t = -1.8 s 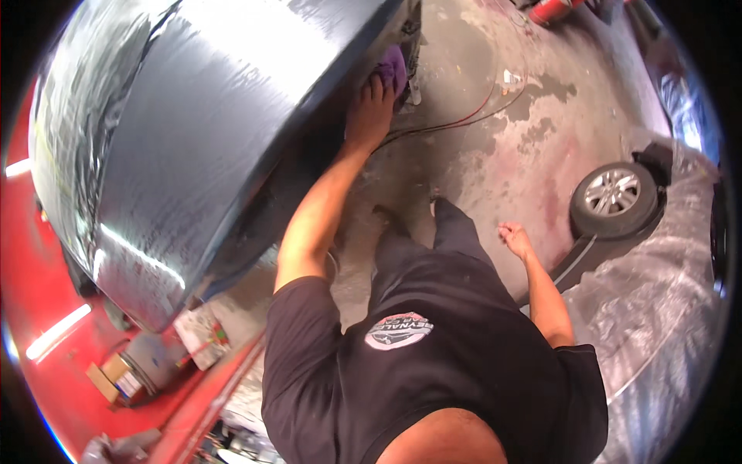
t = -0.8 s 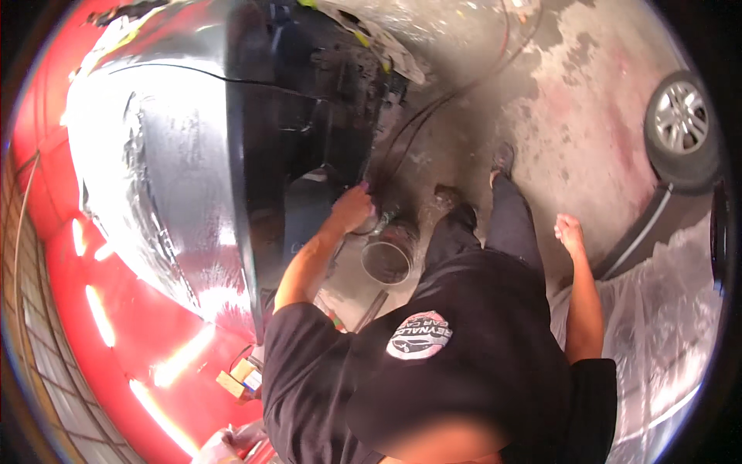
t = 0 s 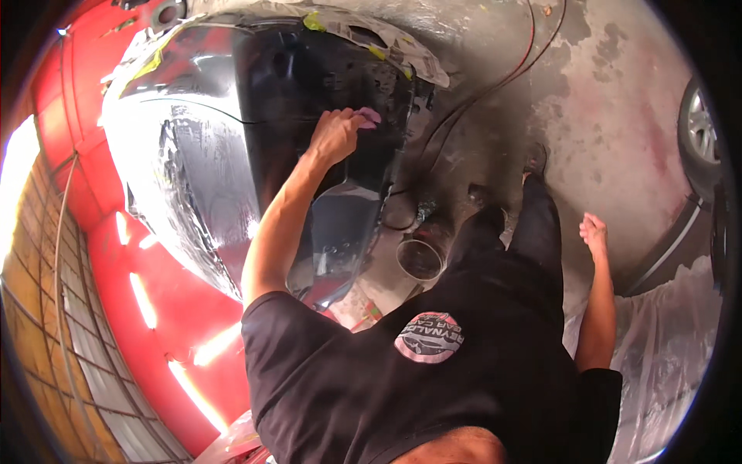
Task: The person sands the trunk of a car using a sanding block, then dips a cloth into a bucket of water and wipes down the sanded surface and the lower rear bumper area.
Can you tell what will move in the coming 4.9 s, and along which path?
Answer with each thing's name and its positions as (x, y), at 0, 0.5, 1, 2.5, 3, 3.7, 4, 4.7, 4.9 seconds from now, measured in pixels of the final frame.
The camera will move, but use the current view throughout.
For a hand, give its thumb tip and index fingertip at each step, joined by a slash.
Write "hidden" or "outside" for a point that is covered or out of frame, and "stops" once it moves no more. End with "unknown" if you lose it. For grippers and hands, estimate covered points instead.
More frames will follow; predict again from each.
purple cloth: (365, 117) (279, 35) (329, 84) (397, 130) (398, 134) (392, 240) (372, 240) (368, 240) (383, 253)
left hand: (351, 128)/(359, 126) (294, 76)/(289, 77) (334, 114)/(338, 107) (418, 157)/(413, 147) (406, 159)/(404, 155) (394, 240)/(386, 239) (380, 230)/(371, 236) (375, 234)/(368, 236) (380, 260)/(374, 260)
right hand: (585, 217)/(583, 212) (587, 204)/(584, 200) (579, 230)/(577, 228) (500, 199)/(502, 196) (473, 176)/(470, 173) (486, 168)/(480, 162) stops

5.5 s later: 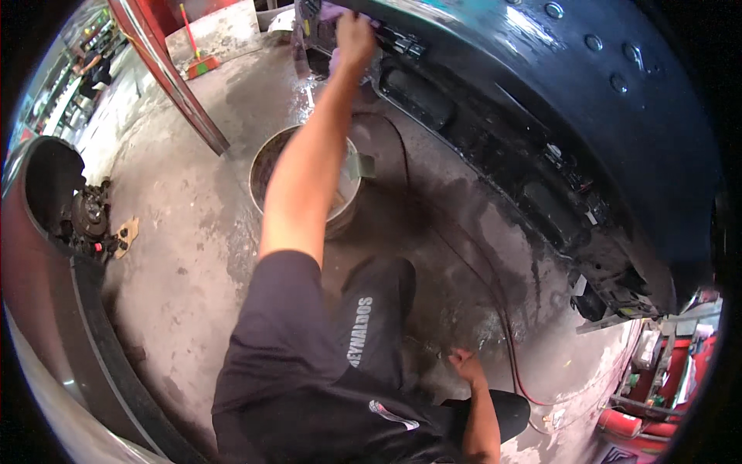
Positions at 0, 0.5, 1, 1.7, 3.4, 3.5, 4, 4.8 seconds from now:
purple cloth: (340, 26) (405, 53) (347, 48) (401, 87) (320, 8) (320, 11) (334, 29) (391, 75)
left hand: (370, 21)/(372, 17) (430, 74)/(435, 53) (364, 53)/(361, 39) (382, 67)/(376, 58) (332, 11)/(332, 6) (339, 14)/(340, 13) (362, 26)/(359, 16) (423, 93)/(410, 75)
right hand: (450, 358)/(454, 349) (523, 256)/(519, 233) (616, 111)/(607, 68) (622, 113)/(614, 69) unknown

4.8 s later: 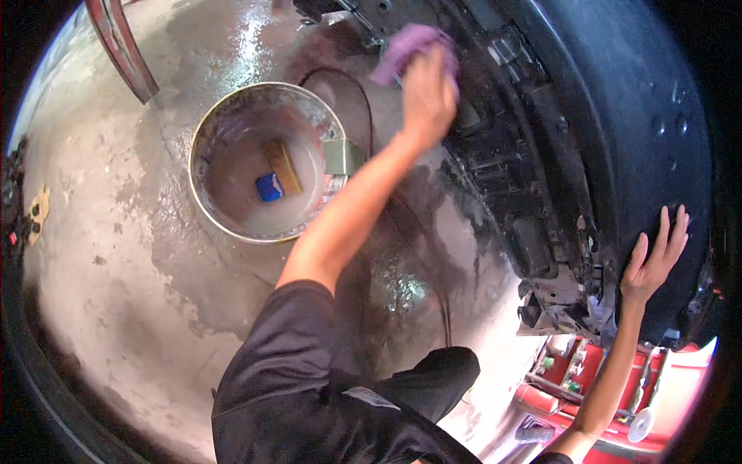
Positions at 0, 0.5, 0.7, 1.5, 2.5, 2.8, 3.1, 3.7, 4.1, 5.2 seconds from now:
purple cloth: (415, 50) (446, 131) (397, 70) (378, 58) (470, 158) (450, 171) (505, 155) (490, 161) (551, 223) (551, 208)
left hand: (449, 87)/(441, 60) (445, 148)/(450, 127) (409, 97)/(415, 73) (404, 78)/(393, 60) (474, 186)/(480, 160) (463, 173)/(466, 154) (527, 207)/(535, 169) (498, 153)/(470, 107) (552, 233)/(552, 204) (572, 247)/(568, 209)

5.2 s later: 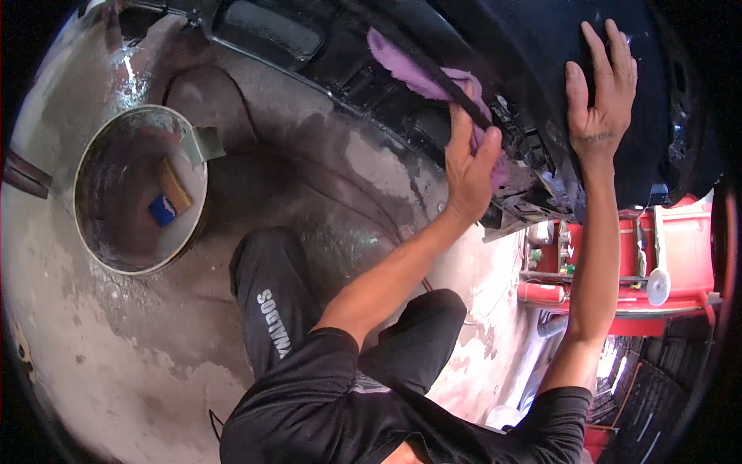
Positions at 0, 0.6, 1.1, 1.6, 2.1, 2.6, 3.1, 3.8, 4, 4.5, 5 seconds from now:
purple cloth: (438, 86) (468, 152) (319, 18) (460, 136) (435, 60) (442, 263) (518, 170) (519, 171) (490, 154) (513, 137) (533, 204)
left hand: (486, 120)/(464, 79) (476, 146)/(463, 111) (404, 37)/outside (460, 169)/(477, 145) (449, 99)/(467, 73) (470, 251)/(457, 185) (275, 159)/(274, 134) (201, 163)/(190, 152) (196, 163)/(187, 158) (196, 163)/(183, 168) (195, 159)/(178, 170)
right hand: (571, 59)/(583, 23) (570, 60)/(583, 24) (572, 63)/(584, 27) (571, 58)/(583, 25) (569, 66)/(587, 28) (441, 230)/(463, 203) (509, 179)/(526, 164) (506, 187)/(527, 174) (489, 165)/(507, 148) (501, 166)/(518, 150) (502, 174)/(525, 173)

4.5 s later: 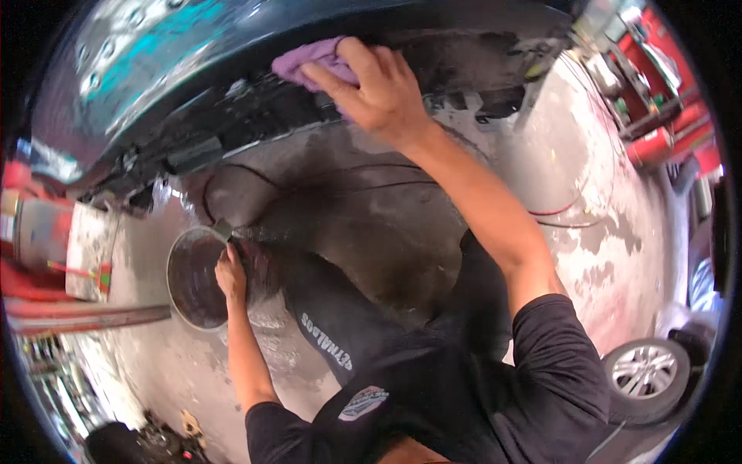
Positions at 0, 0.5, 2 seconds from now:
purple cloth: (315, 64) (499, 62) (518, 71)
right hand: (352, 86)/(327, 67) (436, 65)/(453, 42) (507, 52)/(529, 43)

